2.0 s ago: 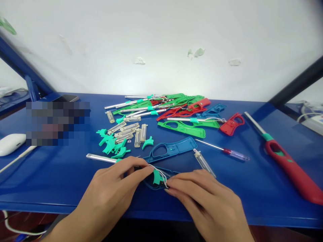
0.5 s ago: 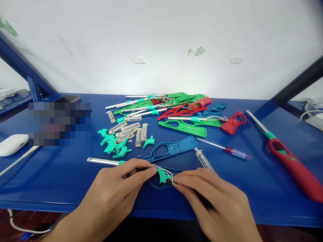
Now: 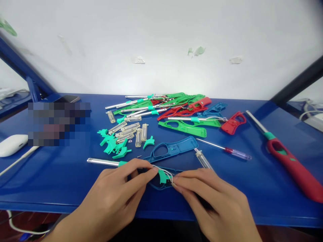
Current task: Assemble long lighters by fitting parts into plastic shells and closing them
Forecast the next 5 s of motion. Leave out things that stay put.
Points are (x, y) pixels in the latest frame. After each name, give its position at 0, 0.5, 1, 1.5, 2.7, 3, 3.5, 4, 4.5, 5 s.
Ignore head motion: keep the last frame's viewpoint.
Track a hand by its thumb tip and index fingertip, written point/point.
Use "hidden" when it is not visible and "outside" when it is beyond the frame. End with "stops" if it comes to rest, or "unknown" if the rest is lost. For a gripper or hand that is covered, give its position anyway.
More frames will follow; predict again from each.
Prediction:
left hand: (144, 174)/(159, 172) (143, 176)/(160, 172) (151, 184)/(162, 173) (153, 185)/(162, 174) (155, 184)/(161, 174) stops
right hand: (183, 179)/(174, 183) (183, 180)/(175, 186) (182, 180)/(174, 186) (185, 180)/(174, 185) (190, 184)/(179, 189) (197, 194)/(179, 190) (202, 204)/(178, 189) (190, 186)/(179, 186) (193, 197)/(176, 196) (192, 194)/(178, 196)

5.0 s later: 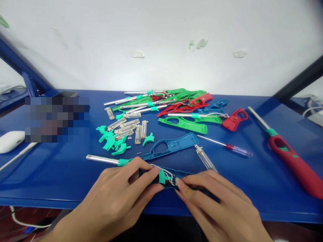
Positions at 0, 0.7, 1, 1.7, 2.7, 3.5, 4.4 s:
blue lighter half-shell with metal nozzle, wires and green trigger: (163, 177) (162, 177) (164, 177) (169, 181) (173, 182) (177, 182) (179, 182)
left hand: (155, 182)/(160, 173) (154, 180)/(161, 171) (152, 179)/(161, 169) (165, 178)/(159, 179) (165, 170)/(160, 176) (169, 172)/(165, 178) (178, 174)/(167, 178)
right hand: (192, 190)/(177, 192) (185, 193)/(176, 187) (186, 190)/(177, 184) (187, 191)/(179, 186) (189, 189)/(179, 187) (185, 187)/(182, 187) (186, 185)/(184, 188)

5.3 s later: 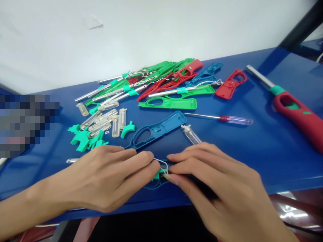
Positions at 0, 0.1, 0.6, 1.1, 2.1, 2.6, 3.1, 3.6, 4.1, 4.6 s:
left hand: (144, 170)/(153, 168) (145, 169)/(153, 167) (140, 172)/(154, 166) (137, 168)/(154, 169) (136, 172)/(155, 171) (133, 176)/(157, 169) (137, 177)/(157, 171) (144, 169)/(147, 177) (135, 171)/(155, 175) (148, 170)/(144, 185)
right hand: (173, 171)/(172, 179) (173, 172)/(172, 179) (173, 172)/(171, 177) (173, 171)/(169, 173) (173, 170)/(170, 174) (172, 172)/(173, 177) (173, 171)/(177, 181) (185, 170)/(170, 183) (173, 177)/(164, 173) (178, 174)/(160, 161)

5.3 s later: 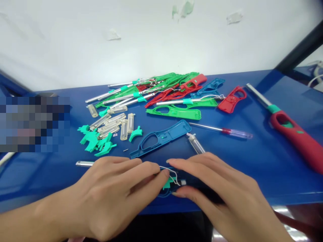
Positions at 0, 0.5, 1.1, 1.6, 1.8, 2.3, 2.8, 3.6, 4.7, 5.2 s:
blue lighter half-shell with metal nozzle, wires and green trigger: (169, 182) (162, 179) (161, 179) (161, 179) (161, 179) (161, 179) (161, 179) (163, 177) (181, 175) (181, 175)
clear plastic gas tank with valve: (196, 145) (196, 145) (196, 145) (196, 145) (196, 145) (196, 145) (196, 145) (199, 147) (206, 148) (211, 154)
left hand: (145, 181)/(165, 182) (131, 166)/(148, 161) (121, 168)/(133, 167) (118, 173)/(131, 175) (117, 173)/(133, 176) (115, 173)/(135, 174) (114, 174)/(134, 175) (119, 174)/(143, 170) (183, 141)/(189, 147) (196, 146)/(200, 154)
right hand: (177, 182)/(167, 165) (176, 182)/(168, 169) (173, 185)/(168, 176) (173, 182)/(168, 173) (174, 185)/(168, 173) (175, 186)/(169, 175) (175, 188)/(169, 175) (199, 152)/(193, 142) (223, 152)/(215, 150) (234, 160)/(226, 164)

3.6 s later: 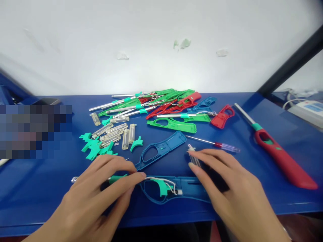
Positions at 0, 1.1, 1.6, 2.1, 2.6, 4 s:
blue lighter half-shell with metal nozzle, wires and green trigger: (161, 186) (179, 185) (179, 185) (179, 185) (180, 189) (179, 188)
clear plastic gas tank with valve: (195, 158) (201, 159) (205, 165) (209, 161) (199, 161) (198, 160)
left hand: (120, 182)/(144, 178) (181, 153)/(186, 158) (192, 157)/(196, 165) (182, 170)/(186, 183) (163, 172)/(177, 192) (181, 178)/(180, 176)
right hand: (195, 163)/(189, 154) (215, 163)/(209, 161) (225, 171)/(218, 174) (229, 165)/(223, 167) (214, 167)/(203, 165) (215, 167)/(202, 165)

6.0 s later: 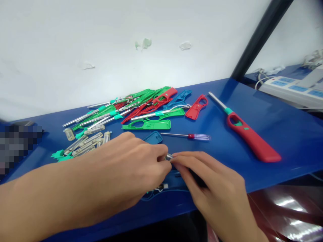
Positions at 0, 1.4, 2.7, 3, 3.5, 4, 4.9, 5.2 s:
clear plastic gas tank with valve: (170, 158) (169, 158) (172, 171) (172, 171) (170, 173) stops
right hand: (184, 162)/(172, 162) (184, 162)/(172, 162) (186, 167)/(180, 173) (184, 167)/(178, 174) (190, 173)/(176, 182) (192, 182)/(170, 186) (191, 178)/(172, 187) (189, 178)/(171, 188)

